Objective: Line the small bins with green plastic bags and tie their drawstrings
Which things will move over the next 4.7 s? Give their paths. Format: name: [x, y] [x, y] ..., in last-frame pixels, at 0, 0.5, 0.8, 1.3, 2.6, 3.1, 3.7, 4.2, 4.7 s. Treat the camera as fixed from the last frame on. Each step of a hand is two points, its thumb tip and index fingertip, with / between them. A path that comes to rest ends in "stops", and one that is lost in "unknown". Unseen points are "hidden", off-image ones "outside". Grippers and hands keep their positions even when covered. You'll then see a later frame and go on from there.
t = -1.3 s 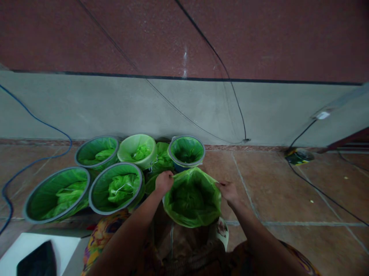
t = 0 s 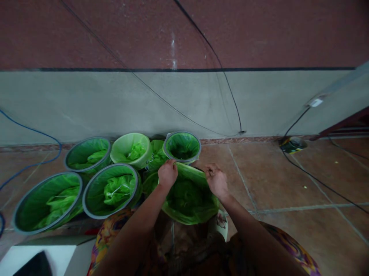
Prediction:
green plastic bag with white drawstring: [189, 195] [189, 187] [189, 186] [189, 185] [188, 186] [187, 186] [189, 188] [189, 189] [191, 192]
left hand: [174, 165]/[176, 163] [195, 206]/[195, 202] [192, 230]/[193, 220] [194, 208]/[191, 213] [190, 220]/[189, 210] [201, 214]/[198, 217] [194, 192]/[191, 191] [163, 178]/[163, 180] [171, 182]/[163, 182]
right hand: [208, 170]/[204, 168] [207, 222]/[201, 217] [205, 219]/[204, 219] [207, 213]/[202, 201] unknown

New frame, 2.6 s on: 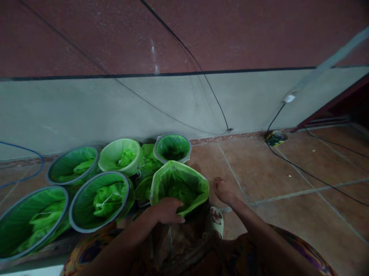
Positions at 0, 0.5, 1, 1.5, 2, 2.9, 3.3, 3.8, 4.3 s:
green plastic bag with white drawstring: [179, 188] [179, 188] [181, 189] [181, 191] [183, 193] [183, 196] [185, 194] stops
left hand: [183, 221]/[182, 211] [193, 214]/[192, 217] [185, 192]/[183, 192] [154, 183]/[154, 185] [162, 185]/[155, 186] [159, 175]/[160, 180] [167, 189]/[160, 188] [156, 190]/[157, 189] [152, 183]/[153, 180]

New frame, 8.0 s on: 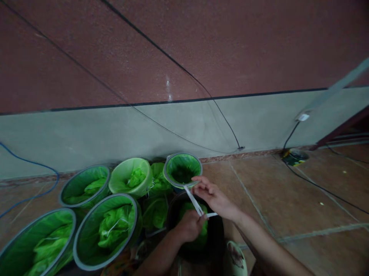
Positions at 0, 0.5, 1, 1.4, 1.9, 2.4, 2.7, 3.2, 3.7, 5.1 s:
green plastic bag with white drawstring: [194, 222] [192, 227] [196, 232] [198, 230] [195, 226] [195, 226] [193, 226] [195, 229] stops
left hand: [208, 215]/[208, 223] [198, 205]/[197, 215] [196, 213]/[201, 211] [195, 202]/[199, 205] [194, 207]/[195, 211] [188, 209]/[188, 216] [191, 201]/[193, 205] [192, 194]/[191, 204] [208, 215]/[205, 211] [195, 207]/[201, 209]
right hand: [195, 190]/[191, 183] [202, 208]/[201, 215] [200, 205]/[196, 208] [197, 206]/[192, 205] [204, 206]/[202, 205] [205, 202]/[203, 207] [202, 199]/[202, 205] [201, 201]/[203, 202] [199, 208]/[197, 206] [203, 205]/[197, 208]

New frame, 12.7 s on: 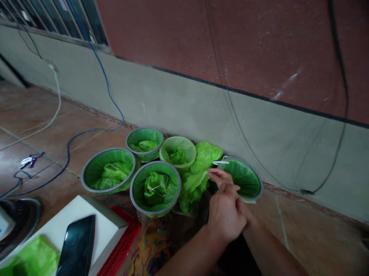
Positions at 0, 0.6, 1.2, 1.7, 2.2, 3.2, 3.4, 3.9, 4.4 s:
green plastic bag with white drawstring: [193, 189] [202, 171] [294, 211] [277, 238] [284, 252] [300, 212] [309, 209] [327, 247] [341, 268]
left hand: [240, 200]/[242, 190] [227, 193]/[221, 176] [229, 190]/[235, 186] [227, 191]/[230, 184] [262, 222]/[272, 219] [263, 217]/[266, 211] [260, 217]/[265, 211] [261, 210]/[259, 207] [286, 271]/[286, 259]
right hand: [212, 173]/[209, 170] [230, 157]/[232, 155] outside unknown

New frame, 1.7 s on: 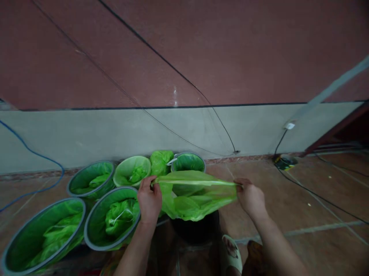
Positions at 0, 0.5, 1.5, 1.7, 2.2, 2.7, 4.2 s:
green plastic bag with white drawstring: [193, 195] [200, 201] [200, 171] [203, 166] [213, 182] [223, 189] [223, 188]
left hand: [154, 183]/[157, 177] [183, 190]/[187, 184] [181, 187]/[183, 182] [181, 188]/[183, 183] [180, 183]/[180, 182] [201, 211]/[203, 204] [180, 190]/[183, 187]

